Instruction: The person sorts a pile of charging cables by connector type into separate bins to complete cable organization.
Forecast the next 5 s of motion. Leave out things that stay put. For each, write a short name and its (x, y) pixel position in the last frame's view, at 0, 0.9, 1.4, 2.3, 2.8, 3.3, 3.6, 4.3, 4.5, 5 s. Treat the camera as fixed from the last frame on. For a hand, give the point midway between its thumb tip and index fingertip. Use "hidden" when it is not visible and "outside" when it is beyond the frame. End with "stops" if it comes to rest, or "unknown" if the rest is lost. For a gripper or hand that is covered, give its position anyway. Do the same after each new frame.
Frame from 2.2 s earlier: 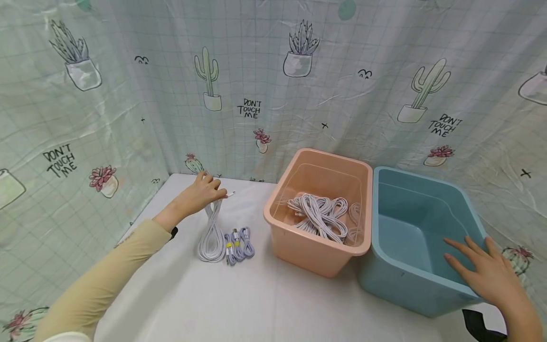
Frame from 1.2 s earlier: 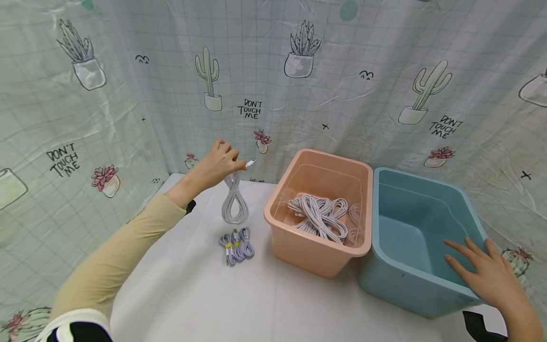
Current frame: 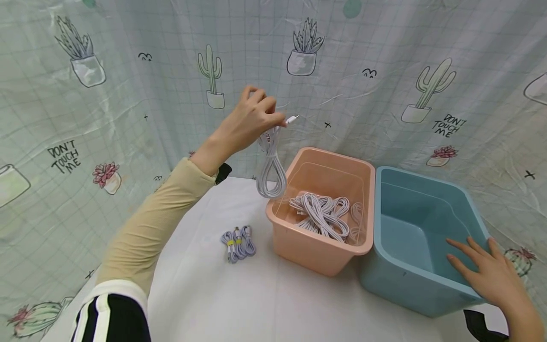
white coiled charging cable: (272, 164) (313, 188) (316, 198) (323, 212) stops
left hand: (279, 124) (331, 152) (340, 169) (331, 172) (315, 173) (283, 178) (261, 184) (238, 214) (235, 222) (235, 236)
right hand: (449, 247) (451, 247) (451, 247) (451, 246) (451, 246) (451, 247) (451, 247) (459, 242) stops

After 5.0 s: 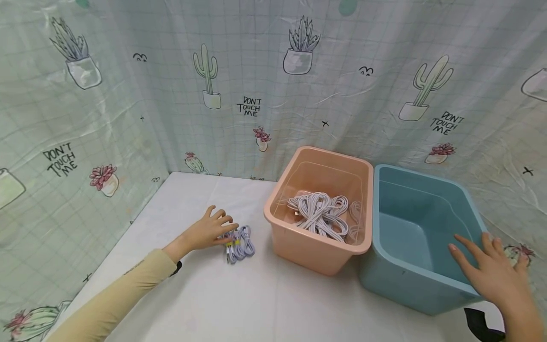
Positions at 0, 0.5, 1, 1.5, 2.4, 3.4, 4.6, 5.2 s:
purple cable with yellow tie: (229, 248) (229, 248) (230, 249) (228, 249) (223, 229) (232, 193) (328, 184) (361, 191)
left hand: (232, 235) (228, 245) (226, 249) (226, 248) (218, 227) (222, 187) (321, 173) (352, 180)

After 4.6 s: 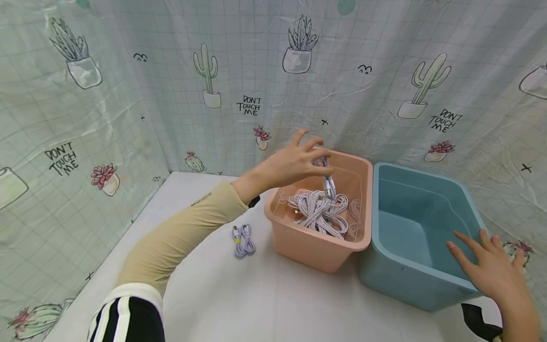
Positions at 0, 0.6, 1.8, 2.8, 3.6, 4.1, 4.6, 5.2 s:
purple cable with yellow tie: (328, 181) (361, 188) (414, 210) (414, 240) stops
left hand: (321, 171) (352, 177) (414, 199) (432, 204) (412, 198) (380, 196) (341, 193) (284, 187)

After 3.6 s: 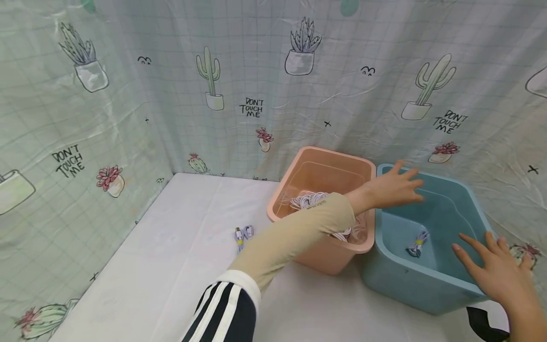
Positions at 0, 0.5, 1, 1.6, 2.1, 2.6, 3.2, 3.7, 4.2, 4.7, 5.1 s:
left hand: (415, 200) (383, 199) (343, 195) (286, 189) (245, 205) (231, 224) (231, 237) (234, 243) (235, 245) (232, 244) (227, 238)

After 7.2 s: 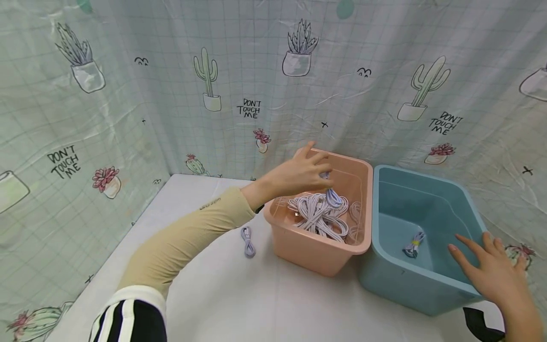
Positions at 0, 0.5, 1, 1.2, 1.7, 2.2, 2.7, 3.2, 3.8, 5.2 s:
purple cable with yellow tie: (331, 193) (361, 195) (393, 202) (404, 207) (419, 219) (421, 222) (390, 246) stops
left hand: (324, 186) (355, 187) (388, 194) (400, 198) (420, 208) (423, 211) (420, 210) (406, 208) (371, 211) (259, 222)

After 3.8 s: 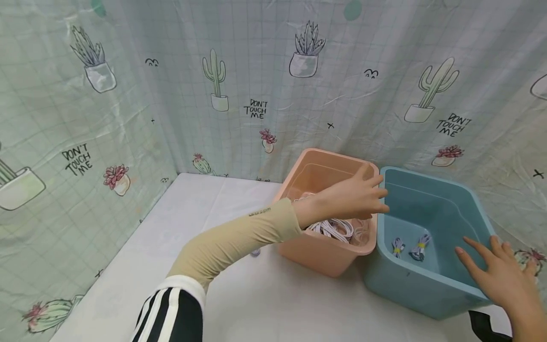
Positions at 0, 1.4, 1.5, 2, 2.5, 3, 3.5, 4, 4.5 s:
purple coiled cable: (255, 252) (255, 252) (255, 252) (255, 252) (255, 252) (255, 252) (257, 235) (253, 237) (245, 233)
left hand: (377, 211) (265, 221) (260, 223) (247, 230) (242, 233) (248, 236) (251, 240) (246, 240) (234, 231)

